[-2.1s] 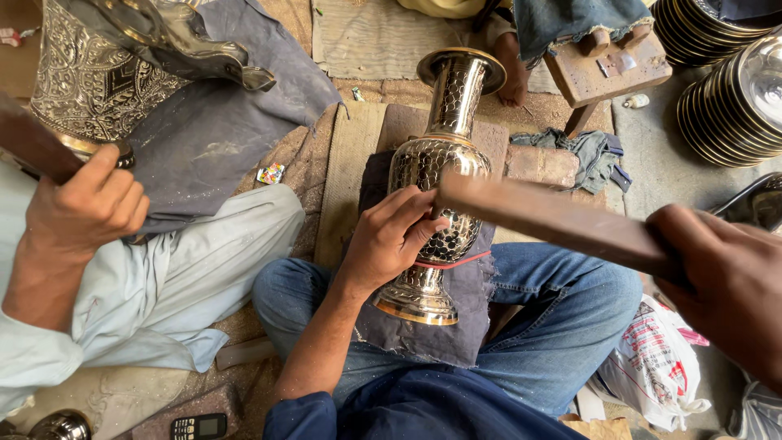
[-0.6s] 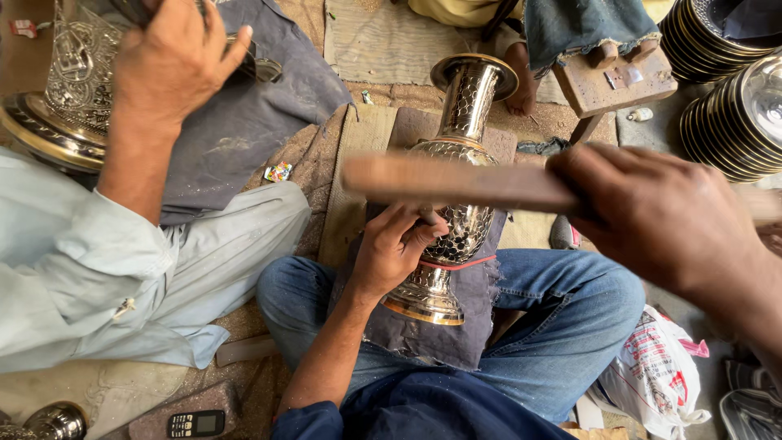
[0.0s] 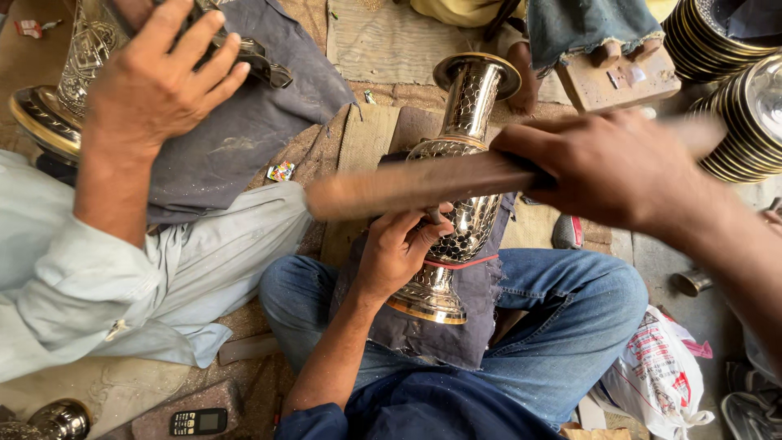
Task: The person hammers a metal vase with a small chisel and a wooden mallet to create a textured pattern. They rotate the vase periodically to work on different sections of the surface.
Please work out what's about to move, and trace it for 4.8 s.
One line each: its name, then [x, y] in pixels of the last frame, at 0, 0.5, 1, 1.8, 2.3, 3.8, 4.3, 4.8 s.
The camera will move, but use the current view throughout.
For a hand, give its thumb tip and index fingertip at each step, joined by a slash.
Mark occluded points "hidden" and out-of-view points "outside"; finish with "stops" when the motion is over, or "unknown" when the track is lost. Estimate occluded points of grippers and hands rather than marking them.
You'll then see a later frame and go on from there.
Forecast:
long wooden mallet stick: [513, 169] [580, 192] [576, 215] [576, 216] [574, 218] [588, 263] [588, 337] [597, 325]
small metal chisel with red end: [434, 216] [434, 217] [436, 219] [439, 220] [439, 217] [398, 205] [360, 144] [304, 52]
left hand: [449, 228]/[446, 207] [450, 229]/[450, 211] [448, 233]/[448, 214] [450, 233]/[447, 214] [451, 235]/[451, 210] [413, 206]/[410, 195] unknown
right hand: [517, 180]/[520, 155] [589, 215]/[603, 177] [588, 229]/[595, 201] [591, 233]/[592, 201] [597, 247]/[623, 205] [600, 295]/[605, 261] [490, 309]/[503, 303] [499, 305]/[506, 302]

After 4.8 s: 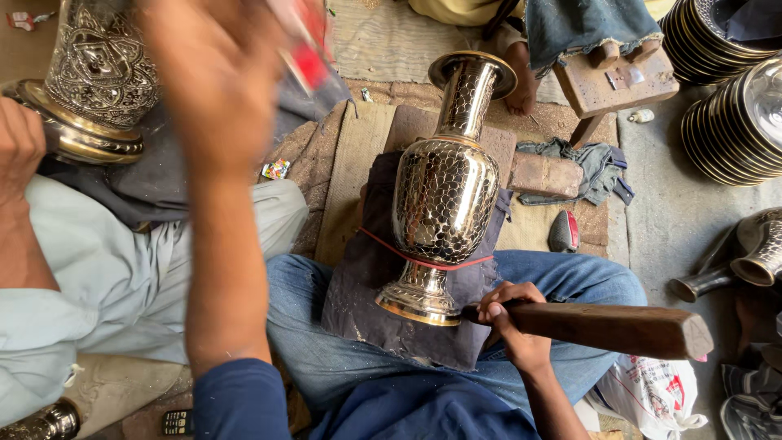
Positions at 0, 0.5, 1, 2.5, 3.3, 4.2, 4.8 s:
long wooden mallet stick: [589, 326] [608, 283] [586, 242] [579, 259] [578, 233] [568, 230] [687, 165]
small metal chisel with red end: [287, 51] [414, 219] [416, 226] hidden [431, 225] stops
left hand: [322, 38]/outside [425, 231]/[422, 218] [434, 235]/[431, 217] [434, 239]/[433, 216] [440, 241]/[445, 217] [441, 241]/[445, 218] [438, 241]/[440, 225]
right hand: [491, 306]/[499, 303] [513, 291]/[524, 278] [607, 265]/[617, 218] [612, 289]/[617, 246] [594, 272]/[613, 223] [572, 254]/[581, 196] [565, 258]/[593, 229]

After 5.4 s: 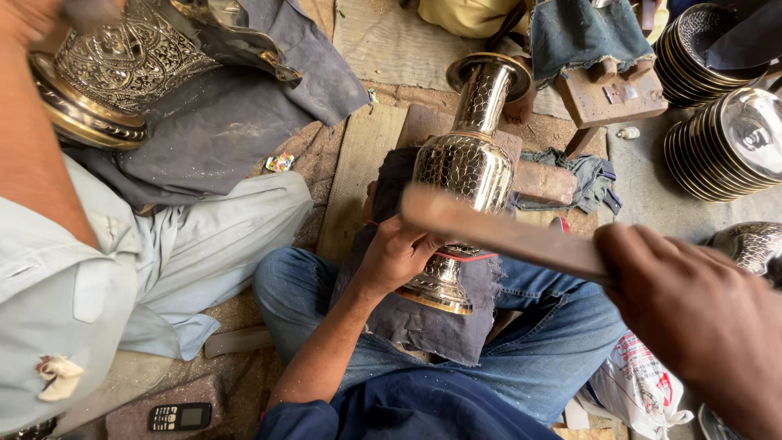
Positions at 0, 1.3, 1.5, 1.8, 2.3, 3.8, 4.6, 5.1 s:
long wooden mallet stick: [568, 254] [588, 288] [596, 291] [654, 269] [692, 301] [588, 279] [584, 261] [607, 271]
small metal chisel with red end: hidden hidden hidden [460, 236] [472, 239] [471, 243] [451, 236] [439, 232]
left hand: [447, 241]/[447, 222] [455, 246]/[462, 226] [456, 249]/[462, 229] [458, 247]/[470, 224] [466, 251]/[478, 227] [459, 240]/[479, 225] [458, 246]/[462, 224] [434, 234]/[433, 224]
right hand: [604, 274]/[616, 246] [604, 314]/[625, 292] [615, 306]/[636, 297] [623, 307]/[644, 278] [612, 290]/[640, 281] [594, 319]/[623, 295] [601, 291]/[615, 232] [619, 296]/[644, 247]

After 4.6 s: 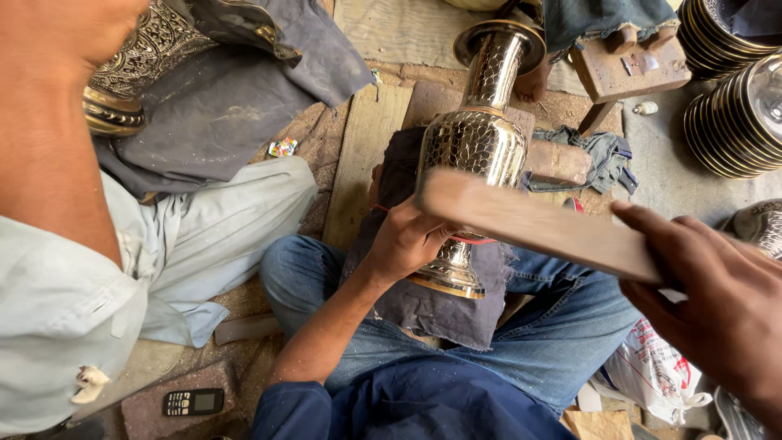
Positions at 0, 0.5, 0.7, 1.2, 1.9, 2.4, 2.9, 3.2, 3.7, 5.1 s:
shiny patterned metal vase: [473, 163] [473, 163] [473, 163] [473, 163] [449, 157] [462, 165] stops
long wooden mallet stick: [599, 244] [623, 255] [719, 219] [576, 226] [513, 182] [592, 252] [648, 255] [580, 269] [558, 275] [576, 299]
small metal chisel with red end: [456, 218] [443, 214] [324, 164] [358, 160] [401, 130] [427, 197] [466, 243] [470, 241] hidden [473, 240]
left hand: [464, 228]/[467, 206] [438, 217]/[437, 206] [347, 167]/[334, 149] [370, 152]/[368, 136] [408, 146]/[402, 119] [444, 209]/[442, 182] [469, 244]/[476, 230] [468, 245]/[485, 233] [464, 257]/[480, 234] [461, 244]/[487, 232]
right hand: [616, 276]/[634, 213] [635, 281]/[666, 228] [632, 286]/[660, 251] [535, 246]/[527, 236] [492, 207]/[486, 191] [522, 252]/[531, 237] [563, 288]/[577, 256] [573, 299]/[600, 253] [564, 289]/[569, 249] [569, 281]/[592, 265]

